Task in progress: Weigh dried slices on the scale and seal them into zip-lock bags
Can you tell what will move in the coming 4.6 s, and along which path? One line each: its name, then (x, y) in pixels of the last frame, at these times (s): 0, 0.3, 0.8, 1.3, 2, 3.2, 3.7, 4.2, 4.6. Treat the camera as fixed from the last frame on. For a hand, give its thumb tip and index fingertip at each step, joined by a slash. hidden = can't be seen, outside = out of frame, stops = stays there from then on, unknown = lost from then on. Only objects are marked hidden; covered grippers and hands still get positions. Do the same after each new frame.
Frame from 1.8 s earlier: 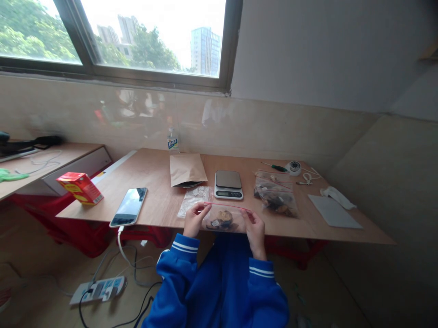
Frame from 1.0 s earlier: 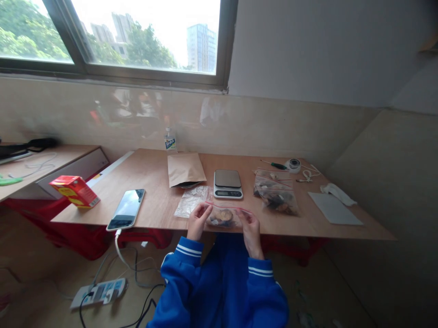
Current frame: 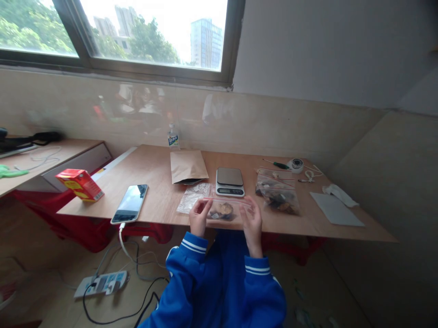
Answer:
filled zip-lock bag of dried slices: (223, 211) (223, 209) (222, 214) (217, 216) (222, 215) (219, 216) (214, 216) (218, 213) (220, 217)
left hand: (212, 202)/(211, 205) (218, 204)/(221, 200) (220, 209)/(223, 202) (208, 205)/(212, 203) (219, 205)/(221, 203) (218, 208)/(217, 208) (205, 201)/(205, 203) (211, 204)/(215, 204) (211, 204)/(216, 206)
right hand: (243, 206)/(248, 198) (226, 203)/(225, 199) (226, 200)/(222, 205) (228, 204)/(223, 211) (227, 200)/(222, 208) (230, 204)/(225, 212) (225, 205)/(224, 211) (221, 204)/(220, 197) (223, 206)/(222, 209)

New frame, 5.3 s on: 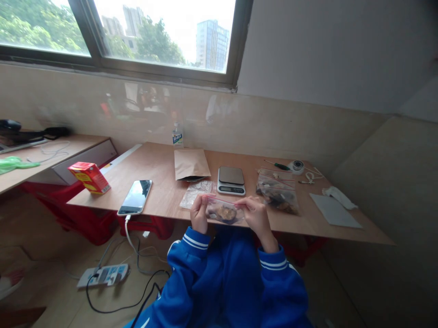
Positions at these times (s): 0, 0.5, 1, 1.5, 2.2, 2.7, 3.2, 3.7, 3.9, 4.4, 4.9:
filled zip-lock bag of dried slices: (224, 211) (275, 219) (279, 204) (278, 200) stops
brown kraft paper pouch: (191, 164) (191, 164) (191, 164) (195, 165) (194, 164) (194, 168) stops
bunch of dried slices: hidden hidden hidden hidden hidden hidden hidden hidden hidden (207, 191) (228, 172)
left hand: (204, 196)/(213, 197) (211, 196)/(220, 200) (190, 184)/(192, 179) (188, 175)/(191, 170) (190, 181)/(194, 175) (190, 181)/(194, 175) (190, 180)/(193, 175) (197, 183)/(200, 178) stops
right hand: (239, 202)/(234, 206) (285, 195)/(284, 195) (281, 201)/(287, 196) (221, 198)/(217, 188) unknown

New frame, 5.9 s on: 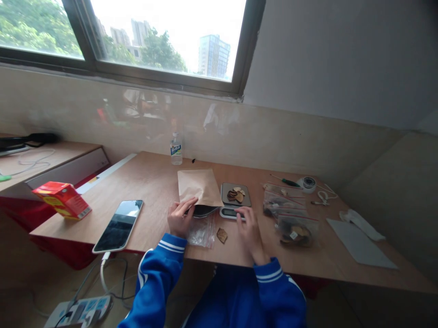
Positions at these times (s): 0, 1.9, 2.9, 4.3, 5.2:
right hand: (239, 215)/(235, 210) (192, 210)/(188, 206) (238, 200)/(234, 194) (201, 217)/(194, 216) (210, 217)/(198, 215)

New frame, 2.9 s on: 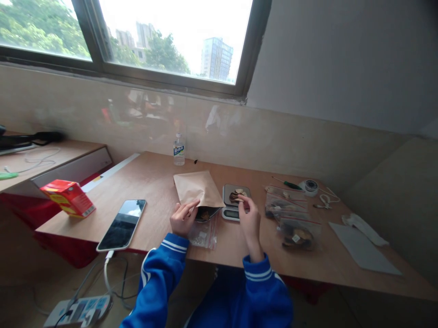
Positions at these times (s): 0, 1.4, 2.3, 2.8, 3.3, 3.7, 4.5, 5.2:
right hand: (241, 202)/(237, 196) (204, 218)/(197, 216) (212, 219)/(201, 216) (199, 214)/(192, 209) (212, 221)/(210, 214) (250, 193)/(249, 194) (195, 227)/(194, 210) (217, 223)/(210, 216)

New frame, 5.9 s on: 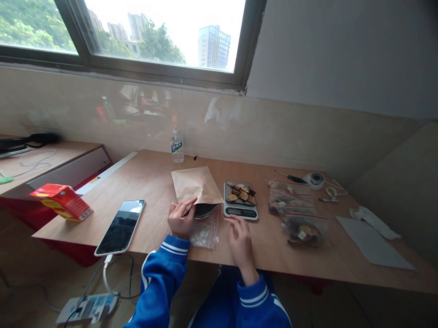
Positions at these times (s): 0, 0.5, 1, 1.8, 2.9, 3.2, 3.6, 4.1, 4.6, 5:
brown kraft paper pouch: (196, 187) (180, 186) stops
clear zip-lock bag with red seal: (205, 232) (205, 232) (219, 222) (222, 207) (220, 212) (221, 213) (222, 214) (219, 213) (222, 216) (222, 214)
bunch of dried slices: (240, 193) (240, 193) (240, 193) (240, 193) (239, 196) (239, 199) (236, 193) (238, 192) (221, 222) (220, 222)
left hand: (193, 204)/(196, 198) (163, 211)/(166, 195) (213, 230)/(210, 227) (201, 217)/(198, 218) (225, 215)/(223, 215) unknown
right hand: (235, 225)/(226, 219) (229, 232)/(221, 232) (229, 229)/(221, 226) (249, 217)/(247, 208) (235, 200)/(230, 199) (228, 207)/(229, 199) (241, 186)/(236, 187) (236, 196)/(233, 192) (230, 192)/(228, 184) (237, 190)/(237, 187)

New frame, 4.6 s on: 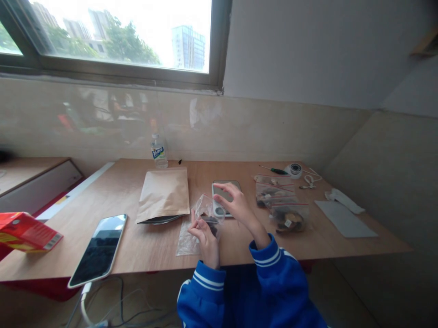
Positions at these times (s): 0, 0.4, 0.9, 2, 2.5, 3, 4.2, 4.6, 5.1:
clear zip-lock bag with red seal: (207, 220) (207, 218) (214, 215) (203, 216) (204, 216) (196, 217) (217, 237) (224, 235) (231, 238)
bunch of dried slices: (211, 224) (210, 224) (214, 222) (205, 216) (207, 217) (199, 217) (220, 247) (224, 239) (229, 245)
left hand: (200, 220)/(200, 219) (198, 219)/(199, 220) (225, 218)/(209, 209) (194, 220)/(188, 209) (195, 220)/(190, 208) (186, 220)/(183, 208) (181, 228)/(210, 217) (211, 232)/(212, 224) (211, 228)/(210, 219)
right hand: (216, 193)/(214, 185) (224, 189)/(224, 186) (234, 188)/(229, 184) (231, 224)/(227, 224) (242, 193)/(239, 189) (217, 189)/(211, 186) (233, 208)/(233, 208) (241, 224)/(235, 219) (255, 227)/(254, 219)

